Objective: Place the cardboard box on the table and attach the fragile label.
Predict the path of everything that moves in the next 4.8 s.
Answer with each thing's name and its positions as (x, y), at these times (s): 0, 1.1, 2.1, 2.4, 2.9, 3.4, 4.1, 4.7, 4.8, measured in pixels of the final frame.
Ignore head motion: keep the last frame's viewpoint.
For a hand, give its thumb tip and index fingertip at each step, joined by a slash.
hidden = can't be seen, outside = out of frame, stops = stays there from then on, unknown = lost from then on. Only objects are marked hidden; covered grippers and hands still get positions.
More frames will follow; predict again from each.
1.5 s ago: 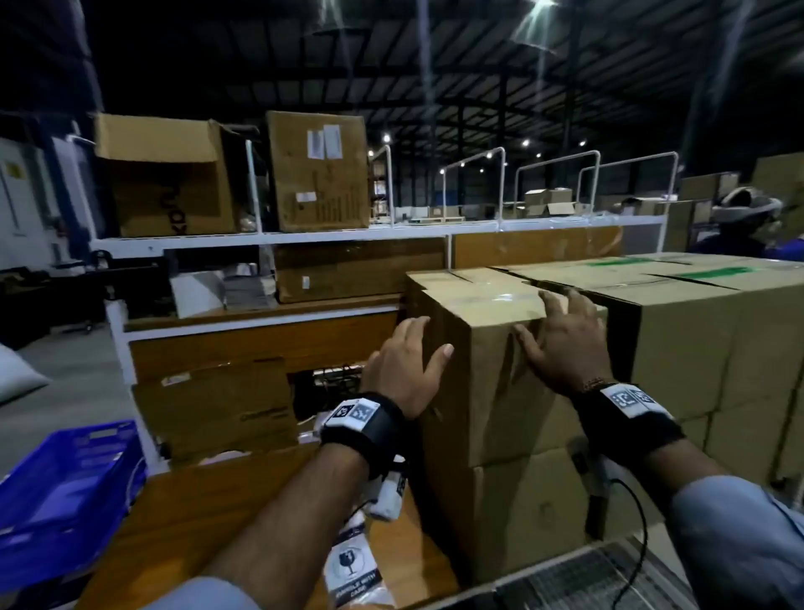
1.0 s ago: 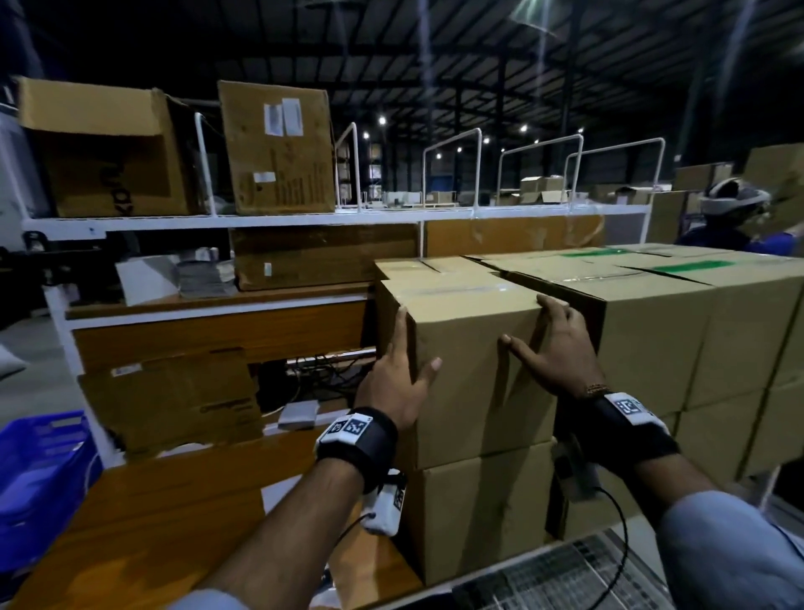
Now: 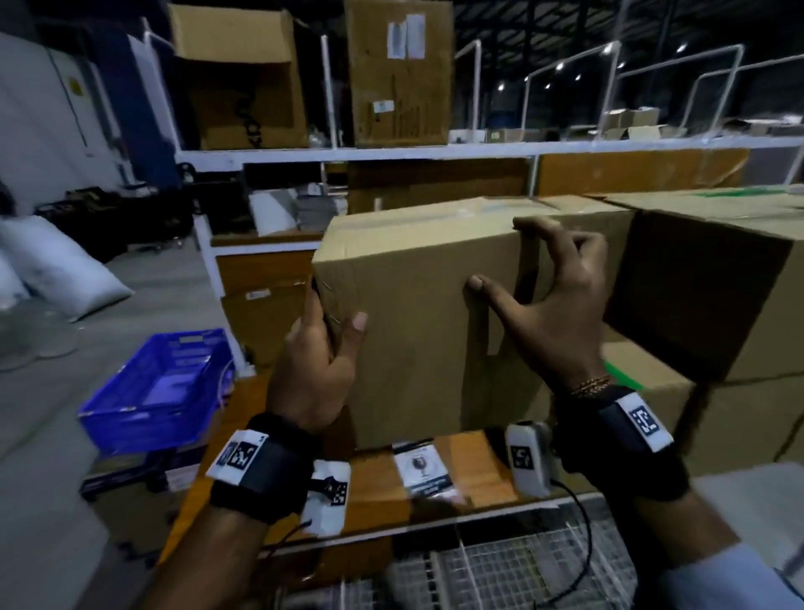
plain cardboard box: (440, 321) (265, 447) (236, 418) (242, 417) (262, 423) (263, 420) (276, 413) (274, 390) (273, 389)
left hand: (360, 312)/(336, 270) (192, 390)/(163, 388) (168, 387)/(143, 409) (226, 425)/(156, 430) (196, 423)/(180, 421) (190, 399)/(158, 390) (200, 392)/(184, 383) (206, 386)/(208, 374) (204, 390)/(206, 378)
right hand: (477, 281)/(523, 223) (294, 382)/(324, 347) (238, 453)/(237, 412) (303, 417)/(308, 390) (305, 419)/(322, 370) (290, 382)/(319, 327) (297, 421)/(329, 356) (294, 392)/(327, 342) (293, 380)/(313, 337)

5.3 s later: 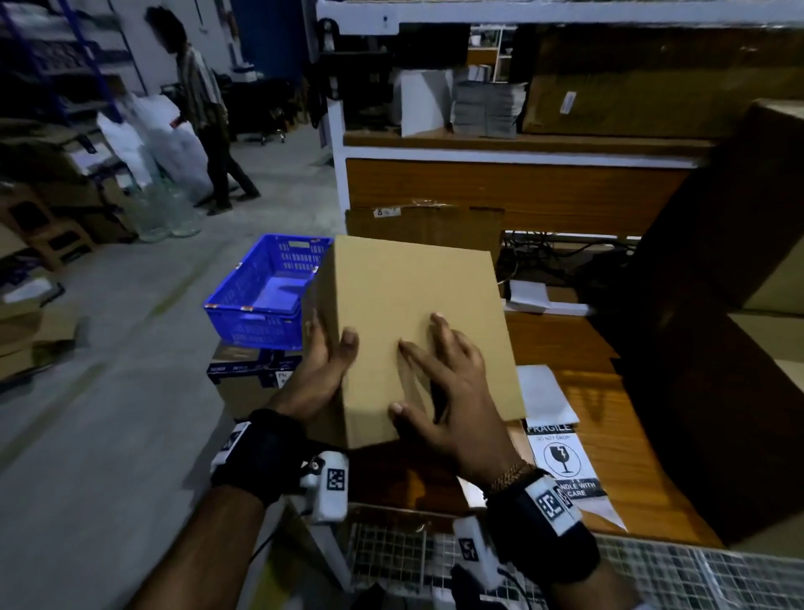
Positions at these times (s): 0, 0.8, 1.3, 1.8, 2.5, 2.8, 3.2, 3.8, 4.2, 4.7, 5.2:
fragile label: (562, 460) (562, 460) (562, 460) (562, 460) (562, 460) (561, 461) (558, 458) (547, 461) (547, 462) (552, 455) (572, 407)
white folded label backing strip: (548, 405) (548, 405) (548, 405) (548, 405) (548, 405) (546, 404) (547, 403) (553, 417) (552, 419) (555, 428) (548, 457)
left hand: (347, 325)/(321, 300) (372, 338)/(339, 303) (395, 323)/(365, 288) (387, 310)/(378, 287) (559, 420)/(565, 406) (568, 505)/(563, 453) (574, 498)/(550, 469) (565, 500)/(548, 467) (562, 505)/(514, 429) (564, 515)/(503, 423) (563, 515)/(531, 447)
right hand: (396, 402)/(411, 335) (465, 364)/(502, 315) (466, 331)/(491, 297) (569, 364)/(581, 354) (622, 529)/(622, 503) (612, 512)/(612, 493) (604, 512)/(602, 495) (582, 513)/(577, 492) (576, 500)/(577, 497) (586, 460)/(589, 458) (622, 406)/(623, 411)

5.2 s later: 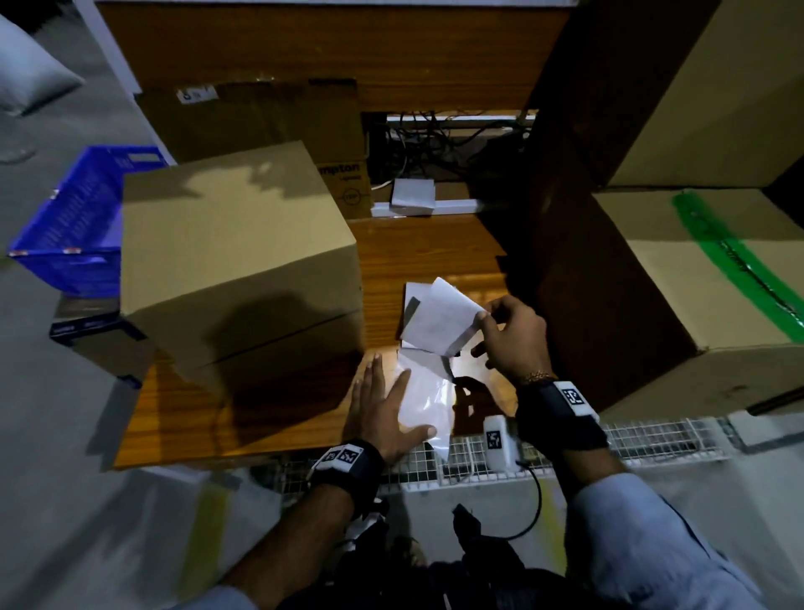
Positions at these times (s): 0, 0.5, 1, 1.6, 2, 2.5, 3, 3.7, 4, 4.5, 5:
fragile label: (442, 318) (468, 276) (325, 161) (209, 175) (221, 198) (231, 201) stops
white folded label backing strip: (425, 371) (427, 353) (345, 262) stops
left hand: (434, 426)/(405, 364) (416, 359)/(402, 337) (213, 142)/(256, 178) (178, 158)/(159, 124) (195, 177)/(183, 144) (213, 196)/(202, 161) (214, 204)/(205, 154) (225, 238)/(212, 175) (225, 244)/(207, 174) stops
right hand: (485, 311)/(486, 315) (506, 276)/(498, 276) (402, 191)/(389, 176) (236, 197)/(215, 188) (265, 216)/(249, 210) (271, 227)/(256, 215) (287, 239)/(260, 226) (262, 236)/(259, 226) (241, 222)/(251, 218) (271, 220)/(269, 202) (289, 223)/(268, 201)

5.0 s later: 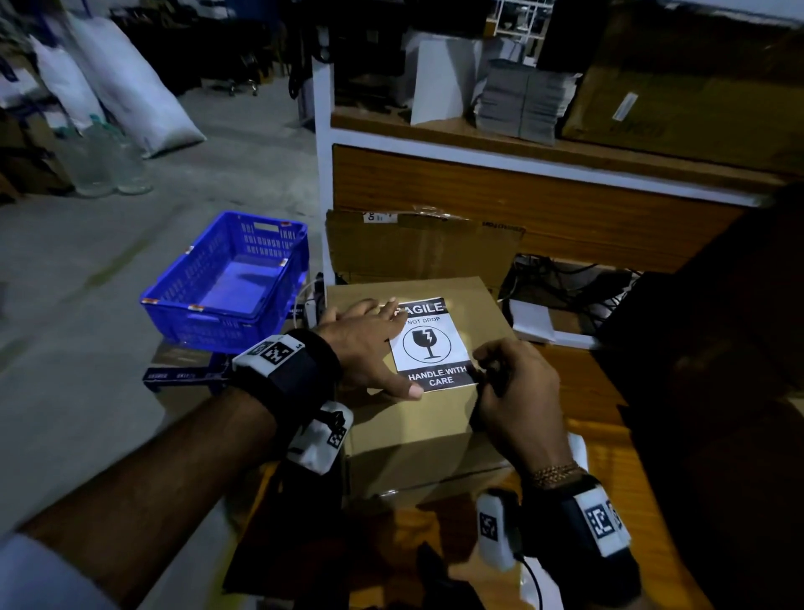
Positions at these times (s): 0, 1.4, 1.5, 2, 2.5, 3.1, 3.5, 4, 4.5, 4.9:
left hand: (424, 391)/(404, 308) (411, 393)/(374, 293) (409, 404)/(379, 291) (425, 381)/(392, 299) stops
right hand: (486, 378)/(477, 357) (452, 384)/(447, 353) (453, 388)/(447, 339) (444, 350)/(432, 310) (430, 332)/(443, 301) (435, 342)/(436, 318) (437, 338)/(425, 305) (440, 339)/(442, 314) (468, 368)/(442, 307) (466, 386)/(442, 298)

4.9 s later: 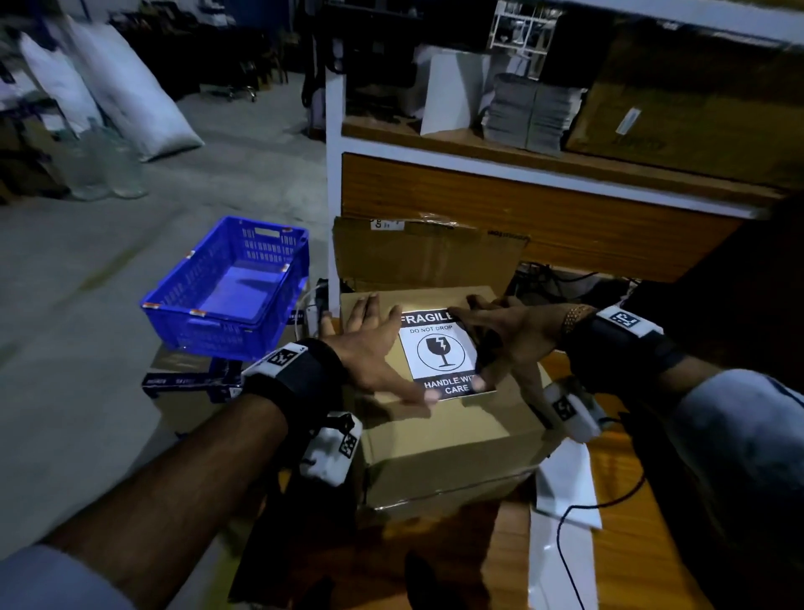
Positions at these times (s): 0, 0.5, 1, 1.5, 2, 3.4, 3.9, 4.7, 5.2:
left hand: (437, 401)/(398, 303) (444, 402)/(408, 310) (442, 407)/(409, 311) (441, 408)/(411, 312) (424, 386)/(410, 314) (429, 346)/(409, 328) (423, 316)/(392, 286) (396, 313)/(380, 299) (408, 325)/(400, 275)
right hand: (477, 392)/(451, 304) (472, 409)/(455, 312) (484, 391)/(465, 315) (483, 382)/(469, 320) (466, 392)/(449, 361) (478, 340)/(481, 343) (453, 319)/(472, 331) unknown

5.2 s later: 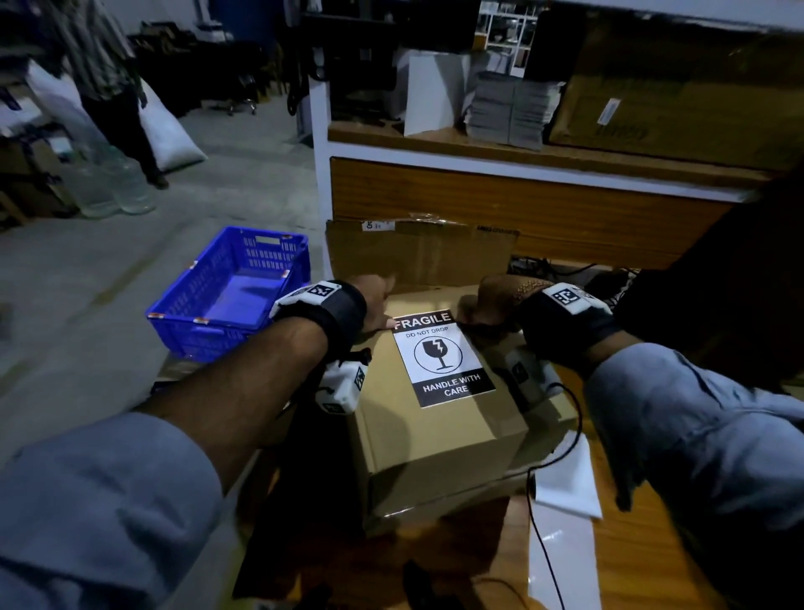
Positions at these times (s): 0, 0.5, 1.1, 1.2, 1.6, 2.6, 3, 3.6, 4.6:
plain cardboard box: (450, 407) (450, 407) (450, 407) (450, 407) (450, 407) (450, 407) (450, 407) (428, 414) (409, 398)
fragile label: (438, 355) (445, 356) (442, 357) (442, 357) (440, 357) (437, 361) (437, 363) (429, 364) (398, 431)
left hand: (398, 322)/(389, 273) (458, 403)/(427, 344) (443, 406)/(413, 297) (430, 405)/(418, 296) (446, 384)/(424, 320) (423, 424)/(392, 308) (420, 424)/(401, 316) (377, 374)/(363, 376) (330, 438)/(317, 375)
right hand: (455, 314)/(489, 329) (476, 384)/(485, 314) (472, 392)/(473, 329) (493, 391)/(478, 330) (476, 386)/(475, 336) (479, 407)/(446, 310) (484, 399)/(447, 322) (474, 387)/(504, 350) (448, 460)/(493, 439)

